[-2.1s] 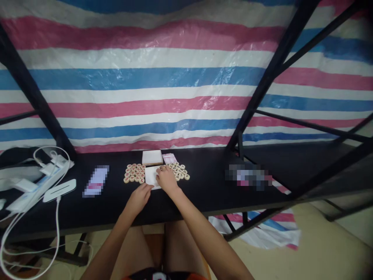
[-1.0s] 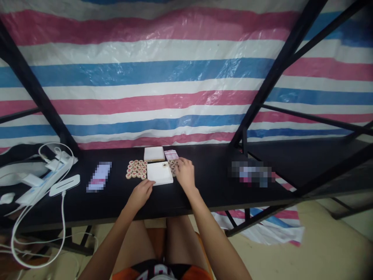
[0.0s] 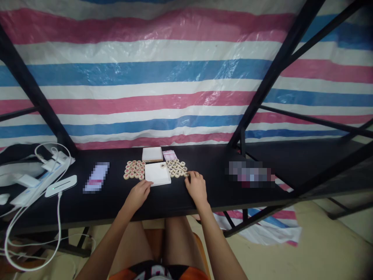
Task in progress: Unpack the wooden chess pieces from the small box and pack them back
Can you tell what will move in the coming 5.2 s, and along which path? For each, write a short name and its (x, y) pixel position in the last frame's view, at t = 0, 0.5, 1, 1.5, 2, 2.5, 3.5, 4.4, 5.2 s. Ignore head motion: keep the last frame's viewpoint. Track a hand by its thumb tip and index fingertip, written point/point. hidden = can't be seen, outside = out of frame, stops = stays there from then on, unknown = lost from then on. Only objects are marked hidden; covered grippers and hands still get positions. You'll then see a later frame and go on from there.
round wooden chess piece: (186, 174) (187, 174) (175, 176) (165, 170) stops
round wooden chess piece: hidden hidden hidden hidden hidden (178, 176) (164, 174) stops
round wooden chess piece: hidden hidden hidden hidden hidden hidden hidden (174, 173) (165, 178)
right hand: (188, 177)/(188, 174) (188, 177)/(188, 175) (176, 176)/(175, 174) (167, 172)/(165, 172) (171, 170)/(169, 168) (180, 179)/(179, 175) (164, 178)/(164, 177) (178, 182)/(173, 173) (169, 182)/(165, 179)

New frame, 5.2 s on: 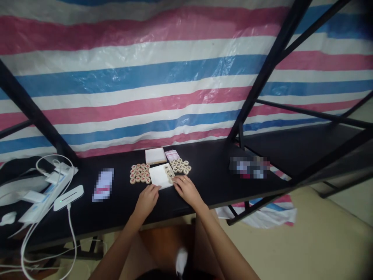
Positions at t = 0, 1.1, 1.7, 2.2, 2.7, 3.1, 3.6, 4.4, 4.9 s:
round wooden chess piece: hidden (190, 180) (174, 192) (176, 197) stops
round wooden chess piece: hidden hidden (191, 171) (190, 170) (192, 173) (191, 173) (182, 181) (165, 182) (167, 178)
left hand: (158, 193)/(163, 188) (158, 193)/(163, 189) (158, 193)/(164, 190) (158, 194)/(164, 190) (159, 193)/(164, 189) (159, 192)/(162, 188) (168, 191)/(168, 188) (165, 191)/(165, 191) (165, 191)/(165, 192)
right hand: (177, 184)/(173, 181) (188, 181)/(186, 178) (167, 187)/(166, 188) (189, 175)/(187, 168) (192, 176)/(191, 173) (193, 175)/(191, 173) (183, 182)/(179, 180) (163, 183)/(162, 183) (166, 180)/(166, 181)

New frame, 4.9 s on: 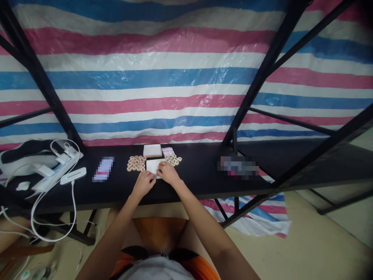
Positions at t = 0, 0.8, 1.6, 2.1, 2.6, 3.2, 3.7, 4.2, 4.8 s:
round wooden chess piece: hidden (174, 165) (160, 166) stops
round wooden chess piece: hidden hidden hidden (177, 163) (177, 164) (177, 165) (156, 161) (159, 163) (159, 163)
right hand: (158, 170)/(158, 171) (173, 170)/(172, 167) (161, 168)/(158, 167) (157, 169)/(157, 169) (171, 163)/(168, 160) (177, 168)/(177, 166) (158, 162)/(157, 161) (171, 160)/(169, 157) (173, 169)/(170, 163)

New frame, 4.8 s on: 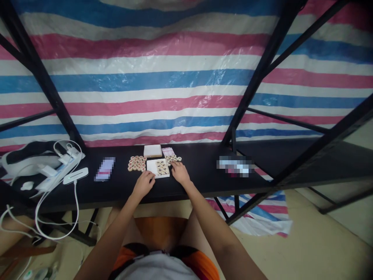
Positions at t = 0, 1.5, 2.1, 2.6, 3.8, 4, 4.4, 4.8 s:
round wooden chess piece: (173, 164) (158, 173) stops
round wooden chess piece: hidden hidden hidden (171, 163) (152, 172) (154, 171) (158, 171) (158, 171)
right hand: (173, 168)/(169, 162) (160, 173)/(157, 171) (163, 172)/(161, 170) (176, 171)/(170, 164) (151, 174)/(151, 174) (154, 170)/(152, 172) (173, 167)/(170, 159) (170, 167)/(167, 160)

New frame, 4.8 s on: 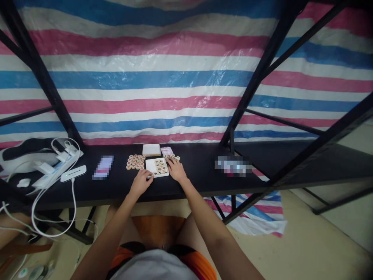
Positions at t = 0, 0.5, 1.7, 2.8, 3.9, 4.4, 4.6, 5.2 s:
round wooden chess piece: (168, 159) (170, 161) (155, 172) (155, 172) hidden hidden hidden hidden
round wooden chess piece: hidden hidden (173, 158) (172, 159) (155, 161) stops
round wooden chess piece: hidden hidden hidden hidden hidden (169, 157) (169, 159) (151, 168)
right hand: (169, 166)/(166, 159) (170, 166)/(168, 163) (175, 163)/(173, 157) (173, 161)/(171, 158) (156, 158)/(156, 159) (171, 160)/(168, 157) (171, 161)/(169, 159) (151, 170)/(148, 171)

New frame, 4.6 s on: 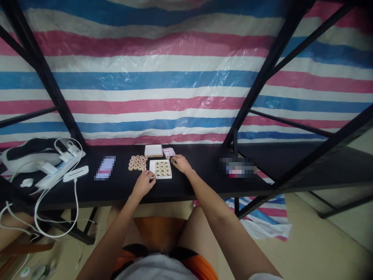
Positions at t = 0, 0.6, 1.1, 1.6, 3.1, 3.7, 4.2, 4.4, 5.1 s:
round wooden chess piece: (172, 159) (154, 169) (157, 168) (157, 168) hidden hidden hidden hidden hidden
round wooden chess piece: hidden (177, 157) (176, 157) (177, 159) (153, 166) (153, 166) hidden hidden hidden
round wooden chess piece: hidden (168, 157) (168, 157) (168, 157) (165, 154) (162, 156) (153, 163) stops
right hand: (174, 161)/(172, 160) (154, 171)/(151, 171) (176, 162)/(173, 156) (176, 159)/(177, 159) (165, 157)/(160, 152) (164, 158)/(161, 155) (153, 162)/(152, 162) (151, 164)/(151, 165) (174, 162)/(175, 160)

